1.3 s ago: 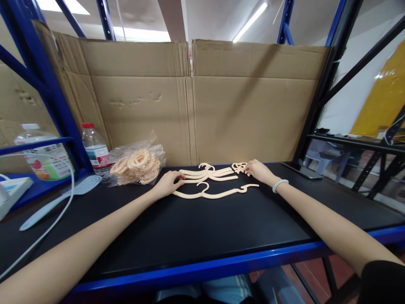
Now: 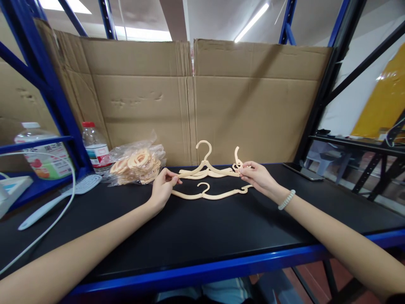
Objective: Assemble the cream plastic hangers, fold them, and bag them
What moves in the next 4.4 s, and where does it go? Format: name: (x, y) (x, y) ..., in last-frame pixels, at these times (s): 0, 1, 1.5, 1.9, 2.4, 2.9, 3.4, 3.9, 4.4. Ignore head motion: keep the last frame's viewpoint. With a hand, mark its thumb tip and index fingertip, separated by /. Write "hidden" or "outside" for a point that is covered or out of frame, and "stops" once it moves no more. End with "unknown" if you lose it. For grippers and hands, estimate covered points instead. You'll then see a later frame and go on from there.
cream hanger body with hook: (205, 164) (207, 166) (208, 168) (211, 165) (203, 170) (199, 173) (204, 190) (204, 194) (205, 193)
cream hanger folding arm: (238, 160) (243, 170) (246, 168) (247, 168) (246, 167) (246, 167) (248, 186) stops
left hand: (180, 177)/(175, 178) (179, 177)/(174, 178) (181, 177)/(176, 178) (179, 178)/(185, 175) (187, 184)/(187, 183) (182, 184)/(179, 186) (179, 192)/(176, 195) (179, 198)/(179, 201) (177, 199)/(178, 199)
right hand: (239, 171)/(241, 167) (238, 175)/(238, 175) (238, 177)/(244, 176) (239, 177)/(244, 175) (234, 176)/(239, 176) (245, 167)/(240, 166) (249, 186)/(248, 185) (248, 192)/(248, 190) (249, 192)/(249, 190)

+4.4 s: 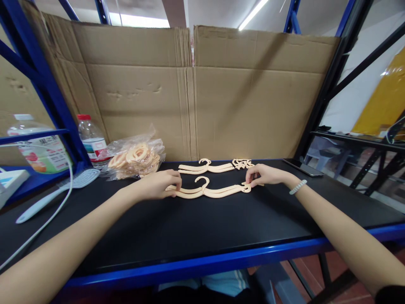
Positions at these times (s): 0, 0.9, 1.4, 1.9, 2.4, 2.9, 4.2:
cream hanger folding arm: hidden hidden hidden hidden hidden (251, 166) (241, 165)
left hand: (176, 193)/(177, 194) (179, 191)/(179, 190) (176, 192)/(176, 192) (178, 190)/(179, 191) (180, 183)/(181, 180) (181, 176)/(184, 172) (182, 175)/(184, 175)
right hand: (249, 188)/(248, 185) (252, 182)/(250, 182) (231, 193)/(231, 189) (231, 189)/(230, 187) (235, 171)/(233, 173) (250, 161)/(248, 162) (240, 170)/(235, 172)

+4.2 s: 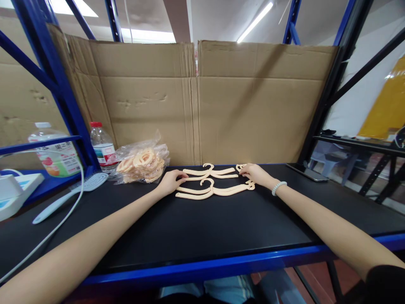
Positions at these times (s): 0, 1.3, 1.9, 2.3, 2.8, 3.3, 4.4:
cream hanger body with hook: (209, 175) (206, 160) (209, 162) (209, 163) (210, 164) (212, 165) (209, 166)
cream hanger folding arm: (244, 170) (245, 157) (247, 163) (247, 166) (247, 168) (246, 167) (249, 164)
left hand: (186, 179)/(187, 179) (182, 172)/(176, 174) (184, 174)/(178, 175) (184, 174)/(178, 175) (183, 174)/(178, 176) (184, 175)/(179, 176) (192, 182)/(192, 183)
right hand: (243, 174)/(239, 176) (245, 169)/(245, 164) (240, 172)/(242, 169) (241, 172)/(243, 172) stops

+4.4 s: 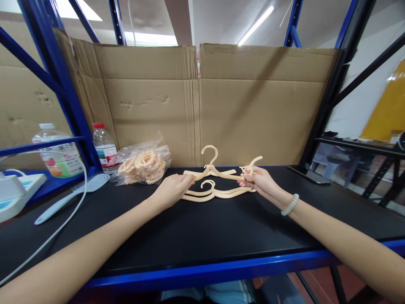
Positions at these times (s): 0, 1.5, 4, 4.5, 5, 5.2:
cream hanger body with hook: (211, 168) (203, 171) (213, 189) (213, 190) (213, 187) (213, 186)
cream hanger folding arm: (251, 166) (250, 169) (258, 187) stops
left hand: (194, 184)/(193, 185) (186, 182)/(184, 181) (194, 201)/(191, 203) (192, 200)/(190, 201) (192, 196)/(190, 198) (192, 195)/(190, 197)
right hand: (241, 176)/(246, 174) (252, 167)/(249, 167) unknown

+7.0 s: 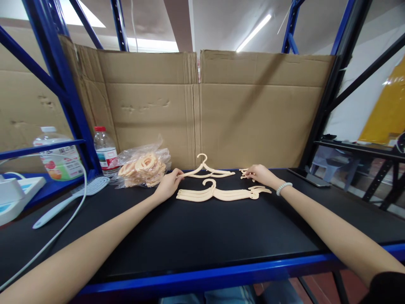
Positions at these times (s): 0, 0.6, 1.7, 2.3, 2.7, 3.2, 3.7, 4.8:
cream hanger body with hook: (204, 165) (200, 157) (209, 170) (209, 170) (210, 171) (210, 171) (211, 171) (207, 164)
cream hanger folding arm: (249, 173) (253, 168) (255, 165) (253, 169) (252, 171) (250, 172) (251, 170) (253, 164)
left hand: (182, 176)/(183, 177) (182, 177)/(181, 177) (183, 184)/(184, 183) (183, 184)/(184, 183) (183, 184)/(184, 183) (182, 184)/(184, 182) (183, 184)/(184, 183) (189, 181)/(187, 180)
right hand: (247, 175)/(245, 178) (257, 156)/(257, 160) (242, 172)/(245, 172) (241, 175)/(245, 178) (240, 178)/(245, 179) (240, 178)/(246, 179) (240, 179)/(247, 178) (241, 170)/(241, 168)

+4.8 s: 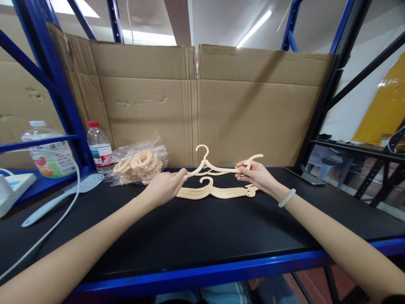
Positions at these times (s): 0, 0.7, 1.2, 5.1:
cream hanger body with hook: (204, 162) (206, 164) (209, 174) (211, 193)
cream hanger folding arm: (250, 162) (246, 172) (247, 176) (260, 199)
left hand: (185, 179)/(184, 178) (186, 180)/(185, 179) (185, 183)/(181, 185) (197, 205)/(194, 205)
right hand: (238, 168)/(239, 166) (237, 174)/(238, 170) (242, 178)/(242, 178) unknown

